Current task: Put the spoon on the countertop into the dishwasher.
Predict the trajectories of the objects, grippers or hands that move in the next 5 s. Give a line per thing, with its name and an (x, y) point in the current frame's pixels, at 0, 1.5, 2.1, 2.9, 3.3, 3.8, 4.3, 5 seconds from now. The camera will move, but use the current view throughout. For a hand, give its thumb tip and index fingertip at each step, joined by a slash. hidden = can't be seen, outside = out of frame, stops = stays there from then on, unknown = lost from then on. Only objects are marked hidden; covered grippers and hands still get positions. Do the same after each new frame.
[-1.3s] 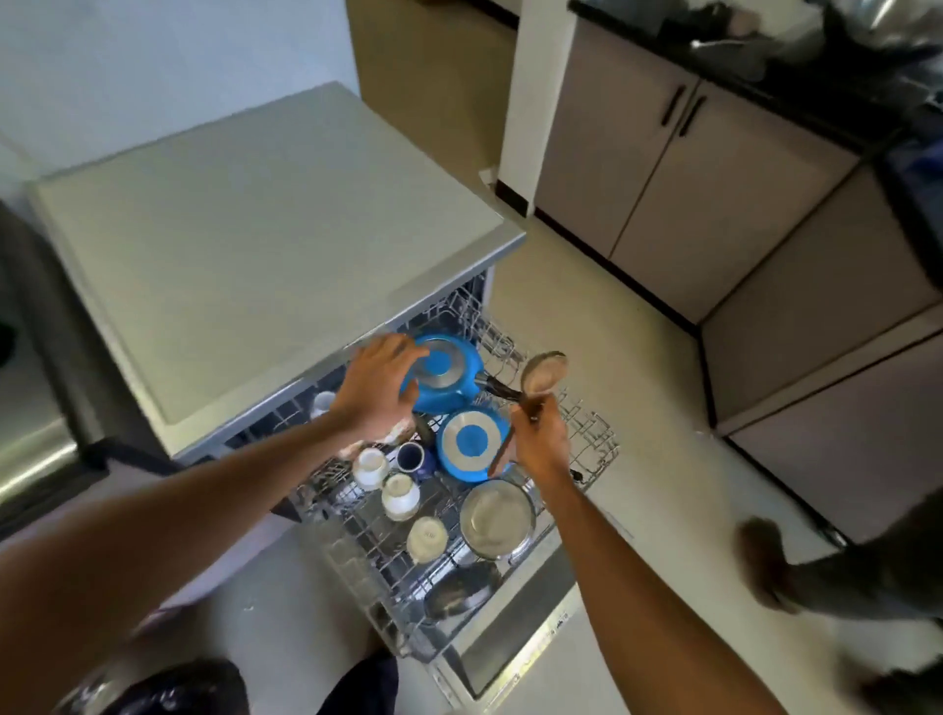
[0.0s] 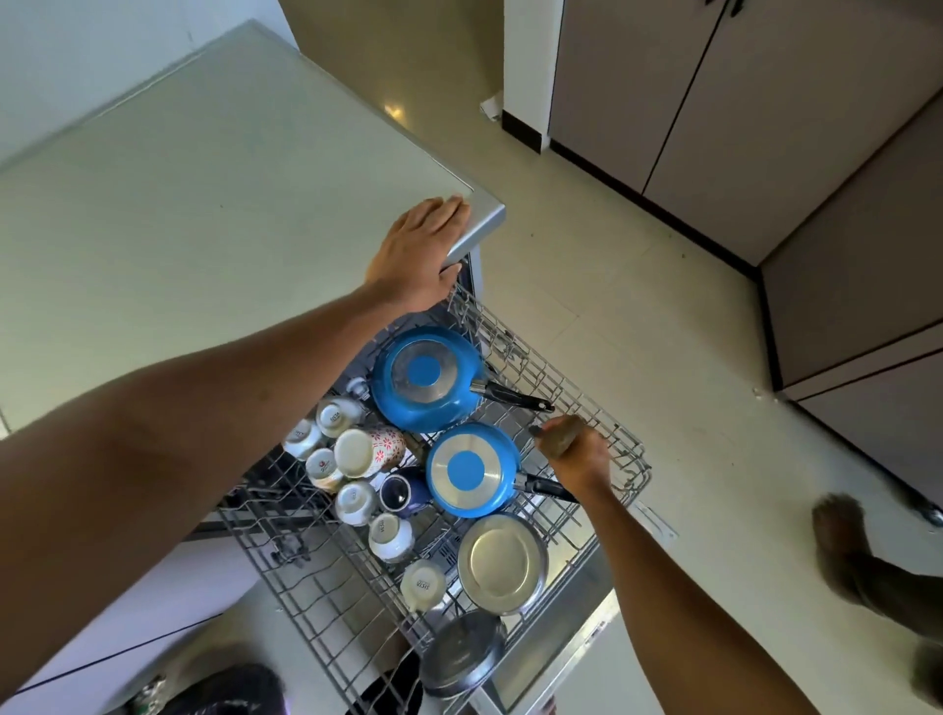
brown wooden spoon: (560, 438) (542, 422) stops
left hand: (457, 268)/(460, 202) (453, 268)/(454, 220) (217, 536)/(246, 513) outside outside outside outside outside
right hand: (536, 439)/(542, 433) (522, 454)/(525, 442) (328, 529)/(338, 512) outside outside outside outside outside

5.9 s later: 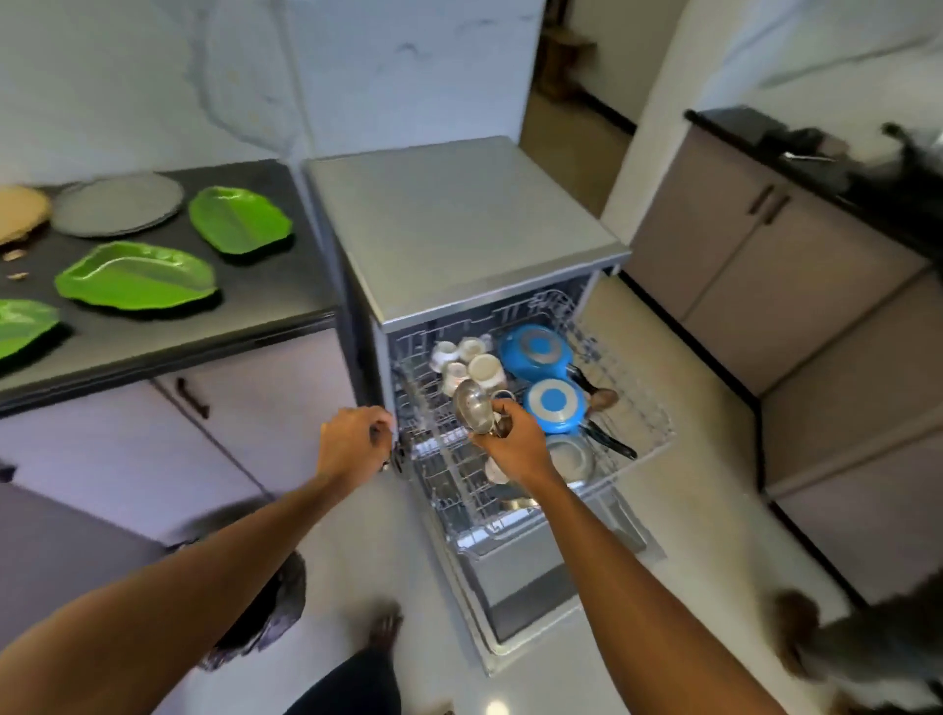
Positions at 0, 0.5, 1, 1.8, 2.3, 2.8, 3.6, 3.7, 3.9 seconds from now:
long steel ladle: (483, 417) (614, 373) (676, 366) (613, 428) (604, 429) (607, 428) (611, 416) stops
left hand: (380, 431)/(391, 431) (531, 323)/(540, 316) (570, 292)/(586, 260) (596, 277)/(611, 243) (594, 278)/(609, 244) (595, 277)/(609, 243) (594, 281)/(598, 259) (576, 291)/(583, 267) (506, 304)/(515, 281)
right hand: (469, 438)/(480, 415) (592, 358)/(617, 347) (649, 349)/(683, 342) (609, 419)/(633, 402) (605, 412)/(631, 403) (613, 405)/(625, 413) (610, 406)/(615, 409) (605, 396)/(609, 400) (577, 361)/(581, 366)

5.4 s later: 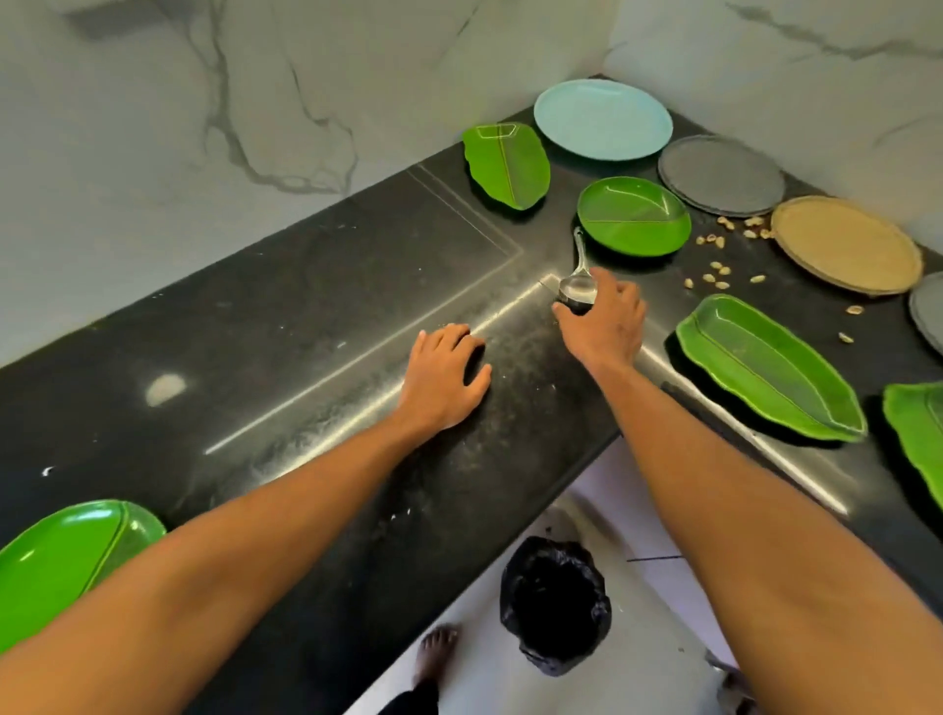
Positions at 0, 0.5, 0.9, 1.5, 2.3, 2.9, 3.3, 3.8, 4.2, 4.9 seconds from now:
short steel ladle: (579, 280) (565, 288) (623, 381) outside outside outside outside outside outside outside
left hand: (487, 367)/(479, 347) (496, 346)/(489, 325) (491, 355)/(489, 346) outside outside outside outside outside outside outside
right hand: (557, 306)/(591, 275) (533, 314)/(554, 281) (584, 407)/(603, 377) outside outside outside outside outside outside outside

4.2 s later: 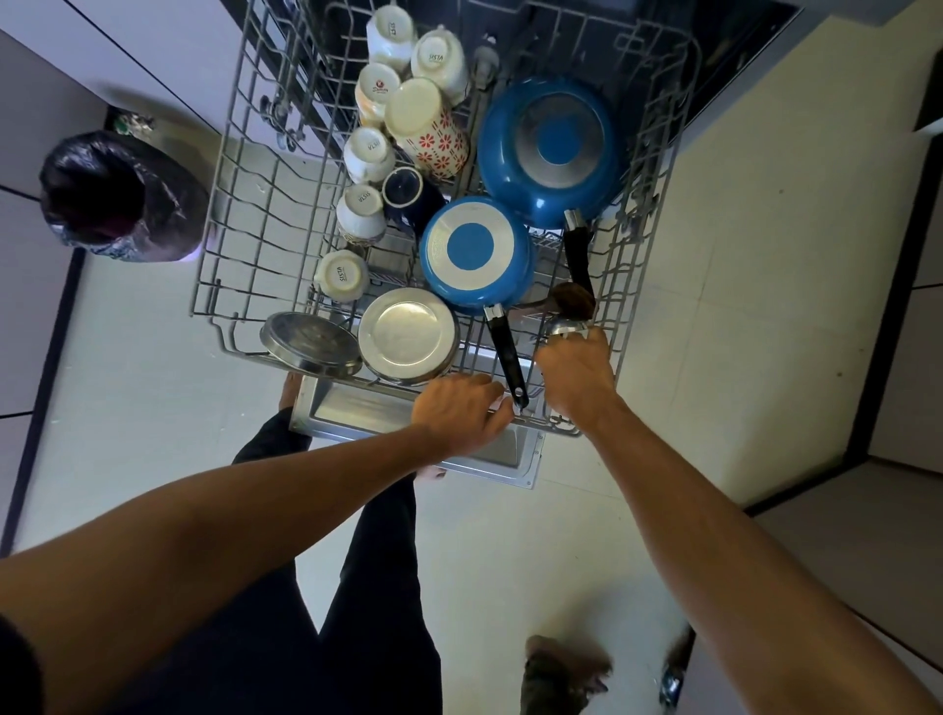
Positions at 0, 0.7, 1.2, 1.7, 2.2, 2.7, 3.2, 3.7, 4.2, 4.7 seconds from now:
short steel ladle: (569, 332) (561, 354) (561, 354) (561, 354) (561, 354) (561, 354) (561, 354) hidden hidden hidden
upper dishwasher wire rack: (439, 209) (439, 209) (439, 209) (444, 213) (448, 191) (467, 133) (482, 97) (497, 94) (503, 113) (500, 85)
left hand: (511, 394)/(491, 399) (432, 417)/(436, 406) (373, 391)/(371, 388) (381, 395)/(386, 388) (383, 366)/(394, 354) (402, 278)/(417, 263) (421, 193)/(435, 191) (443, 59)/(458, 63) (443, 62)/(468, 52) (395, 37)/(415, 35)
right hand: (560, 381)/(553, 366) (479, 412)/(488, 408) (443, 406)/(448, 405) (425, 407)/(427, 396) (431, 379)/(432, 370) (454, 294)/(453, 286) (477, 219)/(470, 203) (508, 84)/(501, 75) (512, 68)/(509, 57) (468, 72)/(495, 40)

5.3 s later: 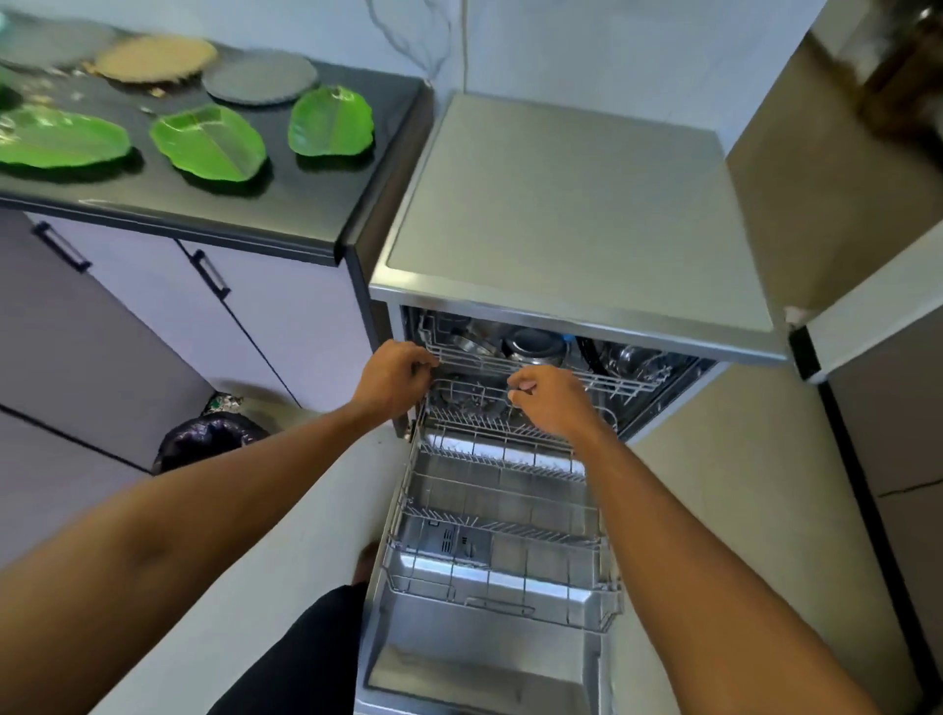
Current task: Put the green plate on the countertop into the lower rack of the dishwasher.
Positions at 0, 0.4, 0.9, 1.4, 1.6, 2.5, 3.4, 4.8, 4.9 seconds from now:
round green plate: hidden hidden outside outside outside outside outside (427, 516) (424, 503)
left hand: (427, 368)/(435, 363) (260, 339)/(275, 334) outside outside outside outside outside (346, 531)/(352, 534) (357, 525)/(363, 526)
right hand: (511, 397)/(510, 386) (397, 357)/(394, 352) (73, 337)/(67, 335) outside outside outside outside (461, 518)/(456, 504) (457, 499)/(452, 486)

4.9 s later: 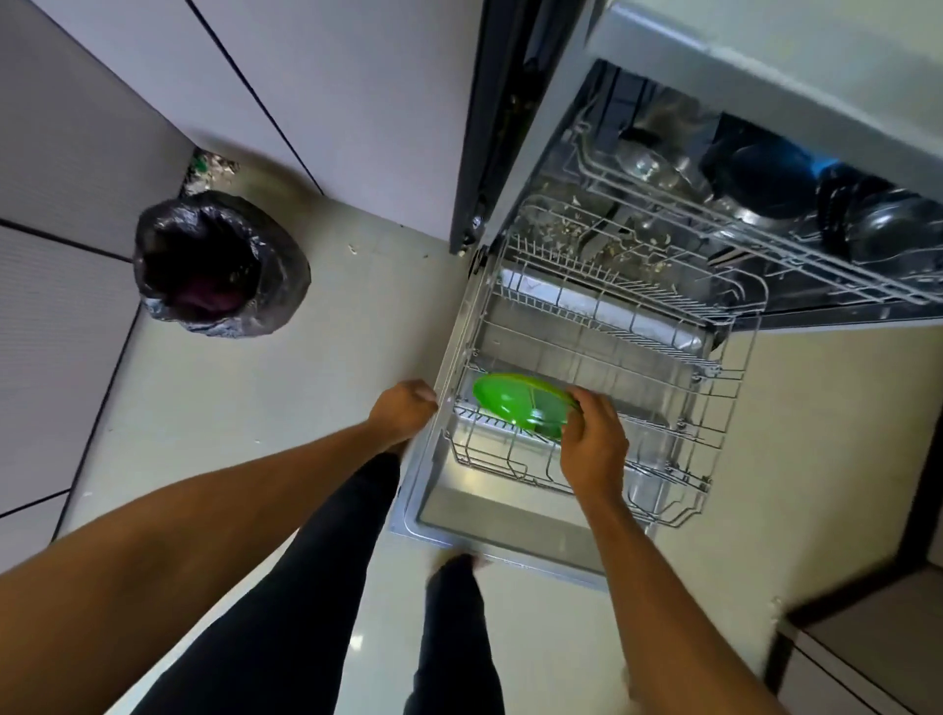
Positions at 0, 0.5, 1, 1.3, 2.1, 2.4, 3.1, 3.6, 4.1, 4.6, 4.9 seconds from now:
round green plate: (526, 404) (492, 392) (494, 387) (496, 394) (501, 401) (500, 396) (502, 401) (503, 404) (510, 419) stops
left hand: (429, 407)/(436, 405) (446, 396)/(446, 387) (456, 396)/(459, 386) (458, 396)/(460, 386) (457, 394)/(460, 384) (456, 395)/(459, 386) (458, 394)/(460, 384) (457, 396)/(459, 387) (448, 402)/(456, 391) (377, 301)/(397, 282) outside
right hand: (578, 413)/(571, 393) (508, 409)/(490, 398) (504, 393)/(488, 380) (507, 407)/(493, 393) (518, 420)/(502, 407) (516, 399)/(498, 390) (520, 407)/(497, 395) (527, 405)/(515, 371) (547, 410)/(541, 400) (604, 295)/(591, 282) outside

